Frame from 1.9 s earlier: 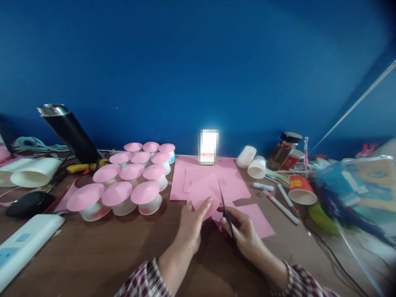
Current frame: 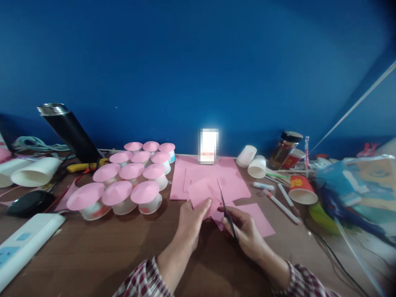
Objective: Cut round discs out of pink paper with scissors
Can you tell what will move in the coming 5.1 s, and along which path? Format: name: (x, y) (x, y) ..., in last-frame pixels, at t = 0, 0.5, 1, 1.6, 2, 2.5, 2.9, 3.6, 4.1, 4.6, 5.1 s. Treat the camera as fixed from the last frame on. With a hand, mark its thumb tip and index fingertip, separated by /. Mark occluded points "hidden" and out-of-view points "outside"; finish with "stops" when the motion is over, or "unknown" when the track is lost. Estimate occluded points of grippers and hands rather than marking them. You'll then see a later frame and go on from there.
left hand: (213, 197)/(211, 197) (214, 198)/(212, 197) (214, 197)/(213, 196) (213, 196)/(212, 197) (214, 199)/(213, 198) (214, 198)/(213, 198) (214, 197)/(213, 198) (215, 198)/(214, 198) (215, 197)/(213, 198) (199, 191)/(207, 194) (215, 202)/(211, 191)
right hand: (221, 218)/(217, 210) (223, 216)/(218, 210) (223, 217)/(218, 210) (222, 217)/(218, 210) (224, 216)/(220, 210) (224, 215)/(220, 209) (224, 216)/(219, 210) (225, 215)/(220, 209) (224, 216)/(219, 209) (225, 213)/(220, 207) (226, 210)/(220, 207)

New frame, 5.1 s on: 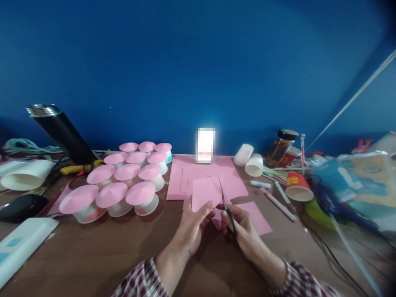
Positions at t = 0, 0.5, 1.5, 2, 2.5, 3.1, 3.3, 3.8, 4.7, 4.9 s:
left hand: (211, 202)/(207, 190) (213, 202)/(218, 209) (212, 200)/(210, 204) stops
right hand: (222, 210)/(216, 207) (219, 212)/(214, 209) (215, 218)/(213, 210) (216, 218)/(213, 210) (216, 218)/(213, 210) (217, 217)/(214, 210) (217, 217)/(213, 210) (216, 218)/(214, 210) (218, 216)/(215, 208) (218, 215)/(215, 208)

